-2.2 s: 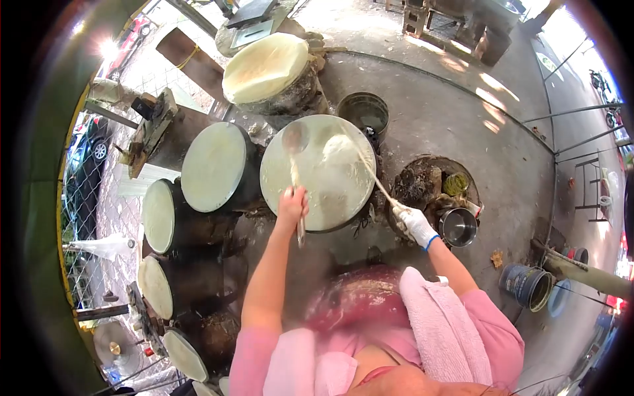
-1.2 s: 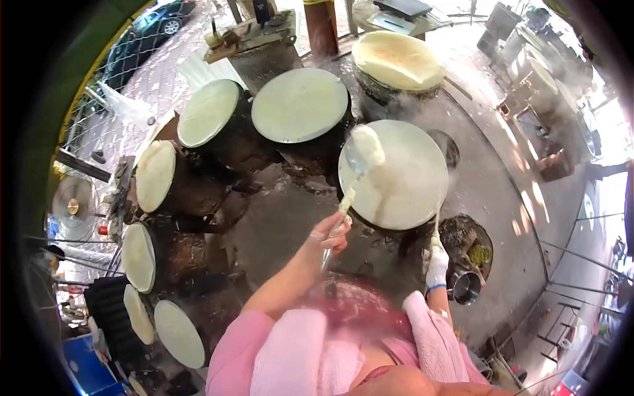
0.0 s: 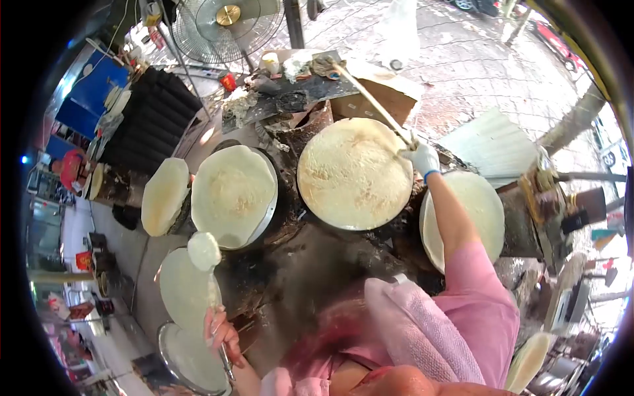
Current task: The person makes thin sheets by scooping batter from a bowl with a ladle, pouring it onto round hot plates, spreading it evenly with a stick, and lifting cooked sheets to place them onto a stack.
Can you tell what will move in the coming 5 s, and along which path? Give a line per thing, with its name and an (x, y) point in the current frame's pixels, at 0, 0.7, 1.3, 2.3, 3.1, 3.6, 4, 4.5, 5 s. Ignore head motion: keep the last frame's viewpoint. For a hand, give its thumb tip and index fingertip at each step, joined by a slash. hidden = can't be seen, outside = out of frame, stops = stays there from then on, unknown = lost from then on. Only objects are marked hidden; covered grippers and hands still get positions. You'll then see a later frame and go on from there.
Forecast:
metal ladle: (211, 287) (178, 291) (163, 316) (151, 320) (164, 348) (159, 342) (152, 311) (172, 238) (184, 209)
long flat wooden stick: (372, 102) (285, 126) (128, 151) (176, 177) (106, 209) (151, 237) (131, 296) (148, 263) (204, 224)
thin round sheet with golden-brown patches: (355, 173) (328, 181) (216, 226) (238, 197) (120, 183) (160, 196) stops
left hand: (205, 312)/(216, 309) (178, 313)/(181, 310) (166, 330)/(169, 324) (158, 340)/(154, 328) (172, 364)/(168, 351) (168, 356)/(165, 345) (154, 329)/(160, 322) (169, 266)/(177, 270) (174, 231)/(178, 231)
right hand: (401, 155)/(412, 138) (358, 158)/(355, 141) (191, 173)/(184, 159) (209, 159)/(199, 152) (121, 174)/(111, 177) (159, 216)/(152, 217) (143, 290)/(134, 278) (155, 259)/(143, 244) (292, 97)/(309, 98)

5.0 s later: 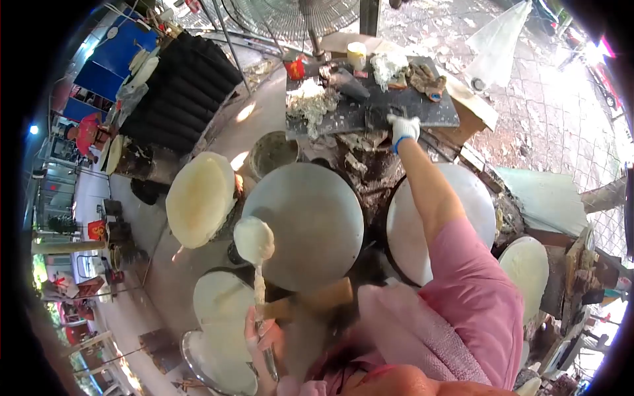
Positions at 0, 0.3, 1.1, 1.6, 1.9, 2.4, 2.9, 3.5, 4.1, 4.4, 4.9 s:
metal ladle: (259, 279) (253, 277) (261, 260) (267, 260) (250, 288) (216, 321) (213, 348) (215, 342) (202, 376) (204, 387) (233, 362)
long flat wooden stick: (292, 303) (283, 302) (296, 294) (287, 294) (267, 314) (240, 340) (240, 362) (240, 356) (210, 392) (186, 375) (203, 348)
dark greasy wiping cloth: (383, 117) (403, 164) (404, 180) (494, 220) (460, 278) (361, 230) (233, 207) (337, 181) hidden hidden hidden
left hand: (247, 307)/(257, 315) (238, 298)/(249, 298) (251, 288)/(261, 287) (253, 296)/(261, 298) (232, 313)/(237, 317) (210, 343)/(212, 343) (218, 375)/(222, 365) (217, 366)/(220, 359) (209, 384)/(223, 394) (207, 390)/(215, 392) (237, 375)/(236, 374)
right hand: (390, 116)/(407, 120) (413, 180)/(414, 160) (417, 197)/(400, 184) (492, 232)/(498, 219) (451, 293)/(458, 280) (367, 249)/(369, 234) (240, 211)/(238, 210) (352, 181)/(342, 156) (221, 372)/(195, 359) (214, 384)/(206, 376) (241, 381)/(241, 375)

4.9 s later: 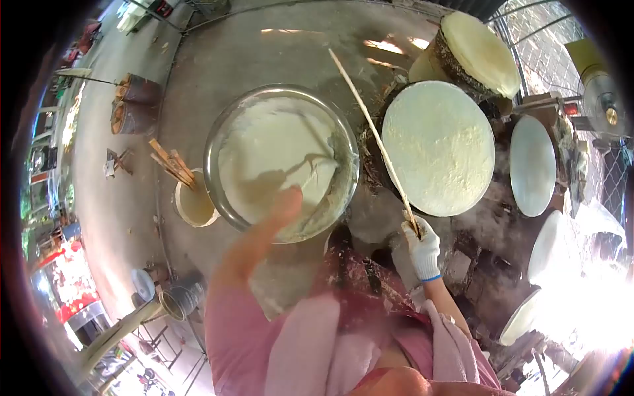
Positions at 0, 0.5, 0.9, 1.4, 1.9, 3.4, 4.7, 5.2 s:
metal ladle: (309, 180) (308, 236) (321, 305) (245, 298) (485, 282) (572, 224) (563, 231) (553, 216)
long flat wooden stick: (374, 134) (360, 244) (365, 293) (476, 259) (501, 284) (558, 258) (559, 259) (555, 255)
left hand: (293, 200)/(292, 197) (309, 243)/(315, 254) (314, 310)/(326, 310) (253, 303)/(273, 302) (473, 283)/(471, 295) (565, 232)/(563, 232) (555, 246)/(553, 247) (547, 229)/(543, 228)
right hand: (406, 226)/(408, 218) (398, 296)/(401, 283) (401, 337)/(401, 323) (441, 321)/(453, 306) (465, 321)/(468, 317) (543, 281)/(539, 278) (549, 285)/(547, 281) (549, 282)/(545, 280)

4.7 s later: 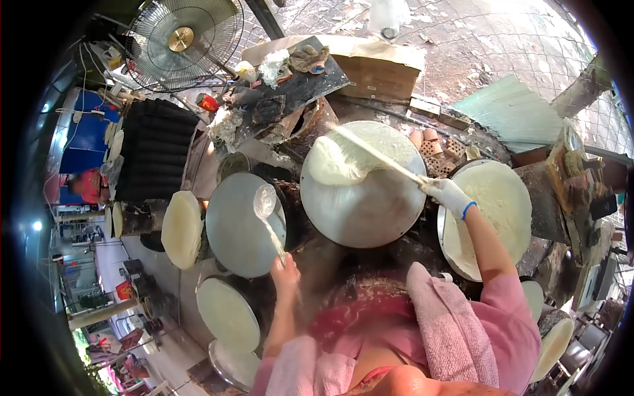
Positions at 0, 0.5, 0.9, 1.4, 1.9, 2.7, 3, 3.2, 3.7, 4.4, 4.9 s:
metal ladle: (272, 233) (272, 224) (294, 213) (311, 250) (242, 258) (281, 279) (299, 271) (301, 271) (312, 265) (348, 176) (324, 210)
long flat wooden stick: (381, 158) (360, 183) (356, 185) (364, 218) (357, 224) (384, 209) (383, 224) (401, 168) (415, 213) (392, 230) (378, 249)
left hand: (289, 253)/(290, 259) (283, 244)/(282, 250) (294, 235)/(288, 237) (305, 274)/(304, 274) (252, 284)/(254, 287) (294, 302)/(297, 305) (309, 295)/(311, 299) (309, 296)/(311, 300) (319, 293)/(321, 297) (348, 190)/(343, 196) (330, 222)/(329, 228)
right hand: (423, 189)/(421, 185) (412, 196)/(412, 197) (411, 201)/(408, 200) (362, 270)/(359, 269) (346, 255)/(344, 261) (408, 254)/(412, 255) (407, 265)/(418, 246) (420, 210)/(432, 200) (412, 262)/(414, 251) (397, 270)/(398, 262) (370, 271)/(378, 260)

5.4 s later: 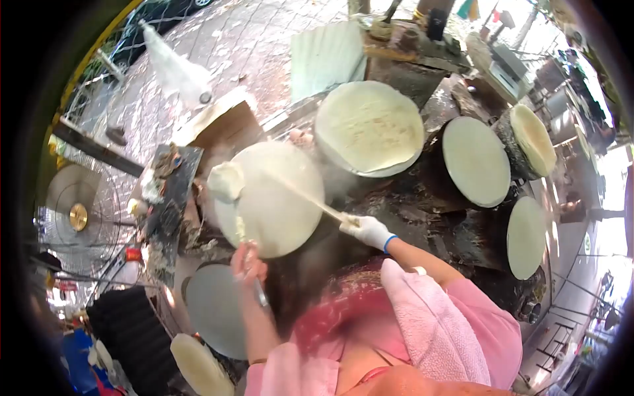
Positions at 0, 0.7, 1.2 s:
metal ladle: (239, 223) (320, 151) (343, 114)
long flat wooden stick: (312, 201) (389, 56) (512, 59)
thin round pale sheet: (369, 127) (372, 124) (480, 117)
left hand: (239, 249)/(249, 245) (309, 176)/(328, 171) (330, 125)/(347, 128)
right hand: (344, 229)/(345, 215) (415, 108)/(419, 91) (517, 99)/(514, 90)

